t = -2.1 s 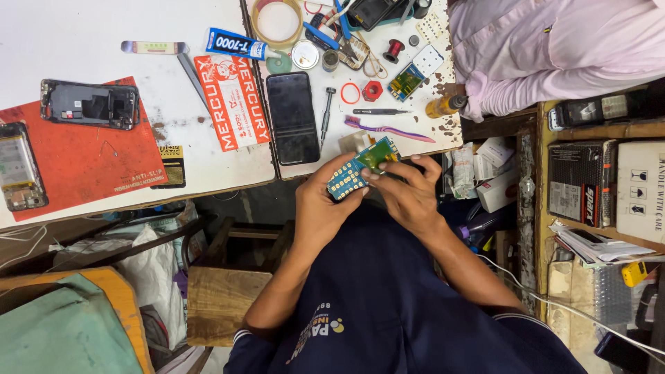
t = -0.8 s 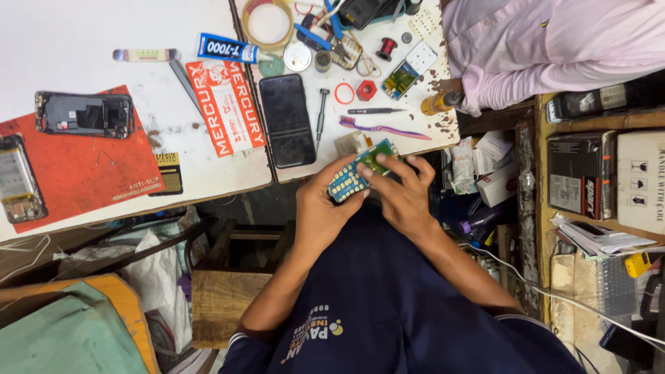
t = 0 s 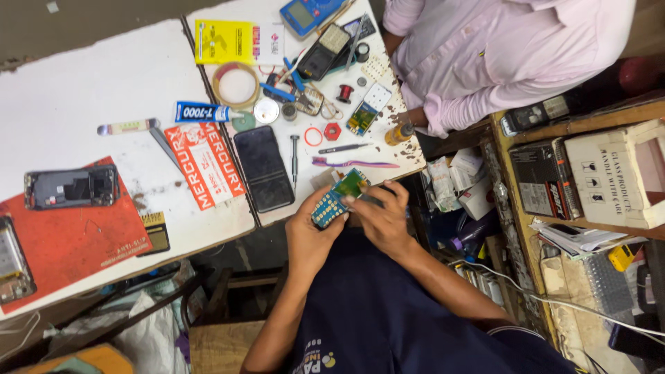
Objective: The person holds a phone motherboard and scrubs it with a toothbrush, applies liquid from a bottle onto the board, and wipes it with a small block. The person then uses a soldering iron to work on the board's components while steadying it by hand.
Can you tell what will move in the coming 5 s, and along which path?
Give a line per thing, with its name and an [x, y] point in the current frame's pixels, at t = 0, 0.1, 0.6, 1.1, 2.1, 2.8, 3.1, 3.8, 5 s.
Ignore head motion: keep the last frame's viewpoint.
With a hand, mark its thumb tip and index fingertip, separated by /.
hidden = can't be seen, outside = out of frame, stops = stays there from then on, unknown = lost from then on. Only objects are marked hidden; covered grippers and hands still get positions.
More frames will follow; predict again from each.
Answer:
blue-green phone motherboard: [340, 198] [338, 197] [338, 192] [337, 191] [356, 196] [365, 197] [366, 196] [362, 196] [378, 212]
left hand: [344, 213]/[330, 187] [345, 213]/[332, 186] [343, 208]/[329, 181] [341, 211]/[327, 181] [355, 211]/[342, 186] [356, 209]/[351, 192] [357, 211]/[352, 192] [356, 209]/[349, 190] [379, 232]/[367, 197]
right hand: [354, 208]/[346, 199] [356, 209]/[345, 195] [352, 202]/[349, 193] [359, 211]/[369, 207] [364, 207]/[376, 176] [362, 206]/[375, 173] [363, 206]/[375, 172] [362, 204]/[372, 172] [383, 214]/[398, 187]

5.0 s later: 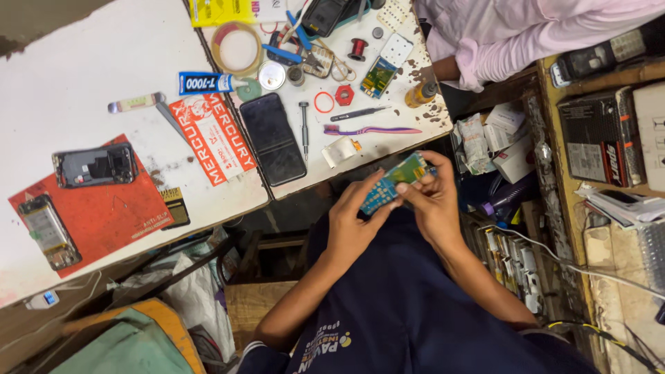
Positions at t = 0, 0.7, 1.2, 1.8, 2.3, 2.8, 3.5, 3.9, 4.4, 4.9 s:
blue-green phone motherboard: [395, 183] [377, 143] [372, 118] [351, 144] [343, 149] [343, 149] [343, 149] [343, 149] [343, 149] hidden
small LCD screen with orange flex cable: [340, 152] [343, 151] [334, 156] [283, 188] [317, 193] [332, 207] [303, 203] [278, 208] [346, 214] [467, 280]
left hand: [395, 205]/[381, 168] [342, 169]/[326, 146] [338, 171]/[321, 153] [288, 202]/[266, 186] [320, 209]/[301, 183] [335, 224]/[317, 186] [319, 216]/[311, 184] [298, 220]/[291, 195] [342, 218]/[351, 197] [450, 277]/[470, 262]
right hand: [400, 185]/[417, 155] [392, 128]/[390, 121] [390, 106]/[386, 96] [366, 152]/[373, 126] [354, 210]/[350, 172] [346, 221]/[345, 184] [392, 218]/[399, 199] [376, 217]/[376, 201] [408, 268]/[415, 255] outside

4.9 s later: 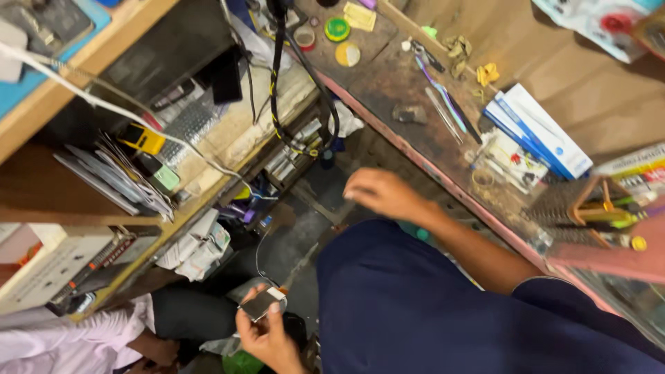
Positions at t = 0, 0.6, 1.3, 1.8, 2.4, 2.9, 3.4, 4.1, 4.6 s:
small LCD screen with orange flex cable: [262, 303] [275, 298] [244, 323] [251, 329] [254, 332] [254, 330] [254, 328] [256, 328] [251, 323]
silver perforated tweezers: [444, 115] [425, 79] [402, 34] [376, 30] [374, 30] [376, 29] [378, 28] [378, 28] [327, 73]
left hand: [275, 303]/[253, 293] [284, 294]/[267, 288] [254, 318]/[233, 313] [260, 322]/[239, 318] [264, 326]/[244, 322] [265, 325]/[244, 322] [264, 322]/[243, 320] [266, 323]/[245, 320] [266, 311]/[230, 319]
right hand: [348, 195]/[348, 192] [432, 93]/[430, 79] [411, 59]/[413, 42] [370, 30]/[373, 20] [370, 31]/[373, 23] [371, 31]/[376, 21] [374, 30]/[378, 20] [374, 30]/[377, 19] [354, 75]/[352, 66]

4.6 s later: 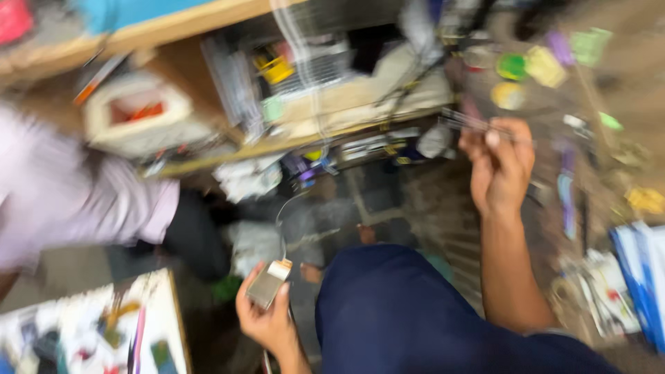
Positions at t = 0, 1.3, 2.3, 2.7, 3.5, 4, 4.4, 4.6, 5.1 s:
small LCD screen with orange flex cable: [268, 285] [242, 302] [233, 306] stops
silver perforated tweezers: [476, 125] [317, 243] [325, 252] [325, 255] [322, 249] [323, 257] [321, 248] [322, 247] [326, 255]
left hand: [285, 283]/[254, 271] [261, 311]/[228, 281] [248, 317]/[223, 283] stops
right hand: [495, 135]/[498, 125] [321, 247]/[323, 227] [330, 255]/[335, 244] [331, 257]/[336, 247] [327, 252]/[333, 242] [336, 259]/[336, 252] [326, 251]/[334, 244] [327, 248]/[334, 242] [338, 256]/[339, 249]

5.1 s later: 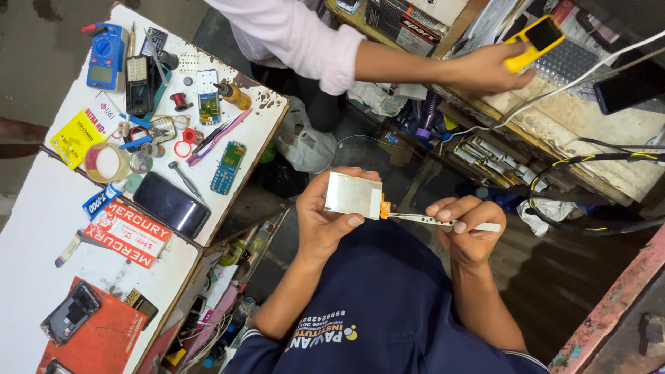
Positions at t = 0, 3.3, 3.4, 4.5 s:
small LCD screen with orange flex cable: [354, 196] [215, 203] [210, 203] [214, 219]
left hand: [361, 215]/[357, 168] [233, 203]/[203, 198] [225, 202]/[196, 197] [230, 210]/[205, 208]

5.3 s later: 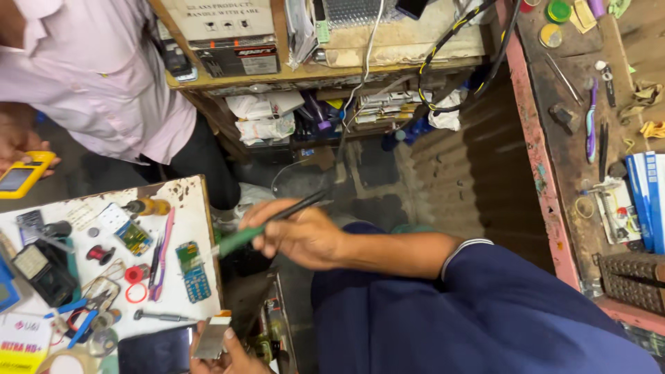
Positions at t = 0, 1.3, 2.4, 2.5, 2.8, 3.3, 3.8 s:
blue-green phone motherboard: [193, 271] [193, 271] [193, 271] [193, 271] [193, 271] [188, 253] [191, 249]
small LCD screen with orange flex cable: [212, 339] [302, 267] outside outside [224, 335] [195, 274] [193, 268]
green-handled soldering iron: [260, 229] hidden [285, 246] [274, 239] [263, 211] [187, 225] [184, 218]
left hand: [231, 331]/[196, 335] [315, 277]/[297, 250] [241, 367]/outside [240, 364]/outside [235, 320]/[206, 340] [208, 260]/[174, 281] [205, 252]/[174, 275]

